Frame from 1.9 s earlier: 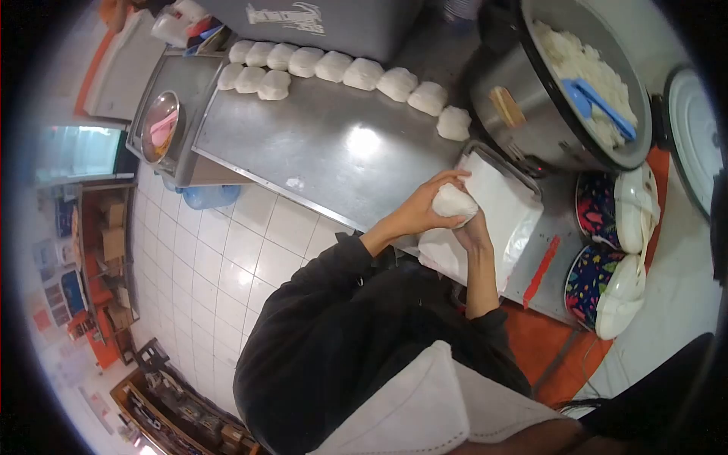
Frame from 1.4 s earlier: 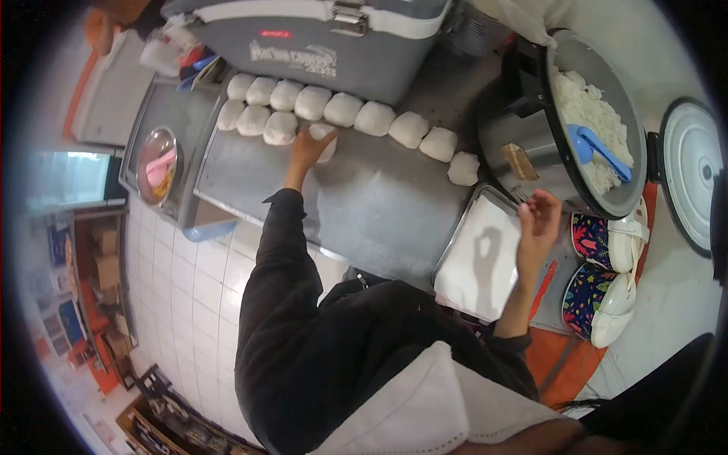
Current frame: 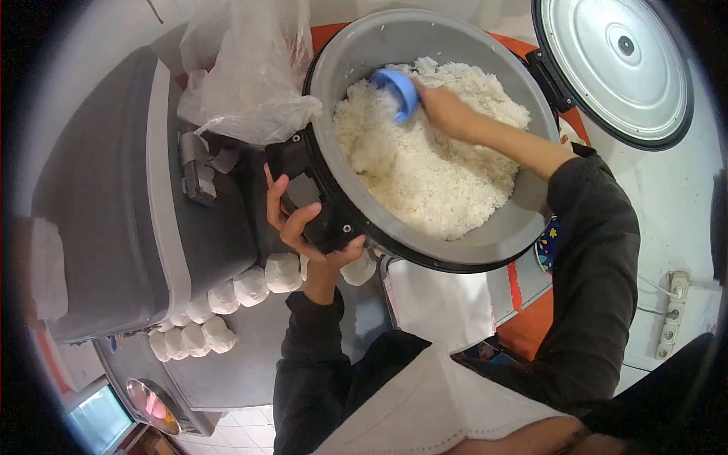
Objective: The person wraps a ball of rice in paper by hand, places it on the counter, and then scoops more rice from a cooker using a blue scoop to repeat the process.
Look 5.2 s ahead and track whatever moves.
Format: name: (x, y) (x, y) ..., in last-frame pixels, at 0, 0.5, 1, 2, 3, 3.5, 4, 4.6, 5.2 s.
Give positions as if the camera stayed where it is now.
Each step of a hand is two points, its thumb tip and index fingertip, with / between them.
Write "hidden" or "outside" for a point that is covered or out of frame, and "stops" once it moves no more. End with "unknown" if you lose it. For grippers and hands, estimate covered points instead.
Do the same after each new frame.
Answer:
blue rice scoop: (397, 92) (391, 110) (382, 152) (425, 185) (448, 310) (546, 294) hidden hidden hidden
left hand: (371, 228)/(310, 202) (367, 229)/(310, 201) (369, 224)/(314, 200) (359, 217)/(313, 194) (437, 337)/(422, 297) (447, 335)/(443, 324) unknown
right hand: (427, 99)/(410, 74) (408, 113)/(393, 101) (401, 162)/(384, 151) (447, 196)/(426, 180) (469, 309)/(454, 309) (543, 281)/(557, 267) unknown

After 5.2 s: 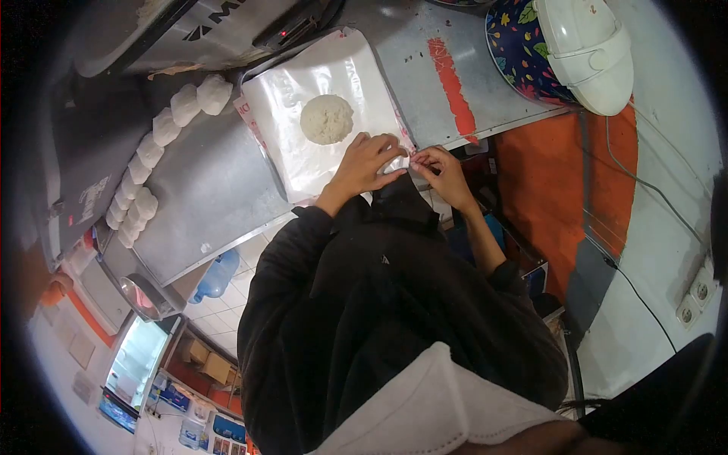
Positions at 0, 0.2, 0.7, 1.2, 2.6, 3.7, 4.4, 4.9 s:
paper-wrapped rice ball: (326, 119) (326, 119) (328, 117) (328, 120) (331, 134) (335, 124) stops
left hand: (400, 166)/(404, 152) (400, 162)/(400, 154) (347, 117)/(345, 95) (325, 93)/(333, 76) (356, 137)/(357, 106) (301, 152)/(305, 138) (298, 157)/(301, 141) (305, 121)/(303, 113)
right hand: (416, 163)/(415, 157) (419, 154)/(417, 150) (342, 52)/(350, 43) (374, 97)/(379, 80) (360, 130)/(350, 114) (360, 112)/(353, 110) (359, 110)/(349, 97) (351, 104)/(339, 93)

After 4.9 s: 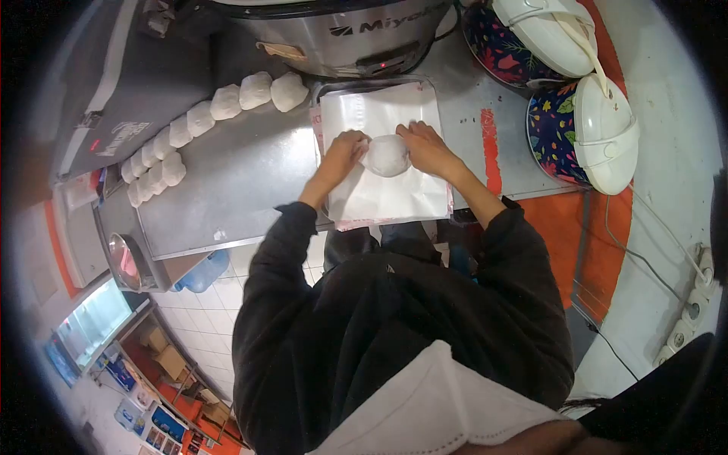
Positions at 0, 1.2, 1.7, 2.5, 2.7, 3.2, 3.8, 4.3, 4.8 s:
paper-wrapped rice ball: (387, 155) (308, 168) (190, 158) hidden hidden hidden hidden hidden hidden
left hand: (366, 148)/(366, 140) (322, 180)/(292, 144) (197, 150)/(187, 151) (214, 52)/(175, 36) (254, 25)/(207, 2) (255, 32)/(209, 7) (255, 32)/(209, 8) (253, 25)/(207, 3) (250, 23)/(206, 1)
right hand: (411, 145)/(404, 132) (324, 142)/(308, 145) (233, 95)/(250, 50) outside outside outside outside outside outside

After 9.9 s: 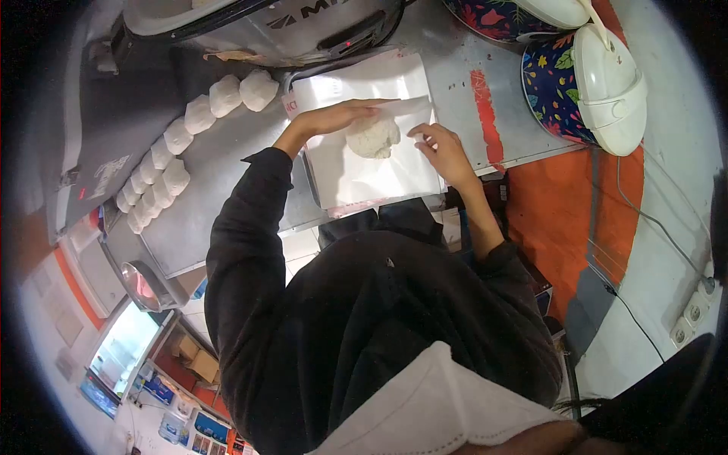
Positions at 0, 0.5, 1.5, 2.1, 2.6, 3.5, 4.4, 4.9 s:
paper-wrapped rice ball: (372, 134) (372, 138) (377, 137) (376, 135) (378, 136) (373, 142) (374, 146) (361, 146)
left hand: (379, 110)/(388, 104) (395, 136)/(406, 113) (372, 166)/(369, 147) (344, 132)/(337, 121) (342, 147)/(347, 139) (336, 170)/(346, 150) (356, 122)/(351, 119) (367, 144)/(352, 129)
right hand: (420, 134)/(418, 125) (426, 168)/(417, 152) (418, 140)/(413, 130) (407, 129)/(412, 126) (411, 127)/(404, 117) (416, 149)/(401, 137) (392, 147)/(391, 141) (381, 151)/(375, 137)

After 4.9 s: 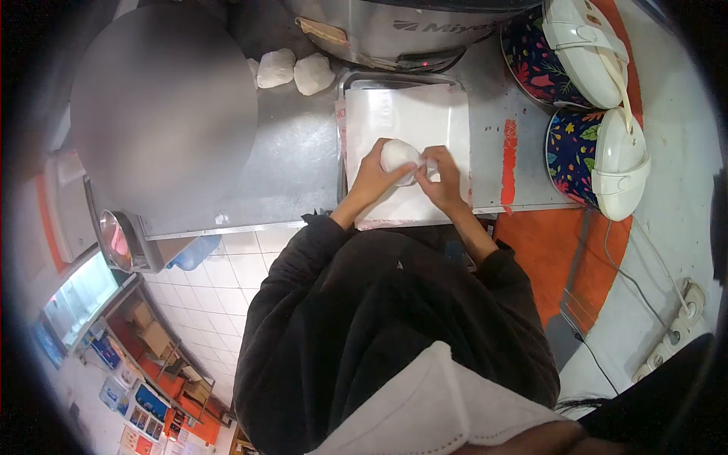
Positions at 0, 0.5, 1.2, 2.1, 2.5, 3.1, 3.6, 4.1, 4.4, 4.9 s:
paper-wrapped rice ball: (400, 159) (343, 166) (241, 155) (215, 124) stops
left hand: (409, 160)/(396, 141) (351, 160)/(344, 143) (252, 145)/(242, 133) (237, 119)/(208, 108) outside outside outside outside outside outside
right hand: (418, 170)/(419, 156) (388, 132)/(370, 129) (289, 115)/(306, 97) outside outside outside outside outside outside outside

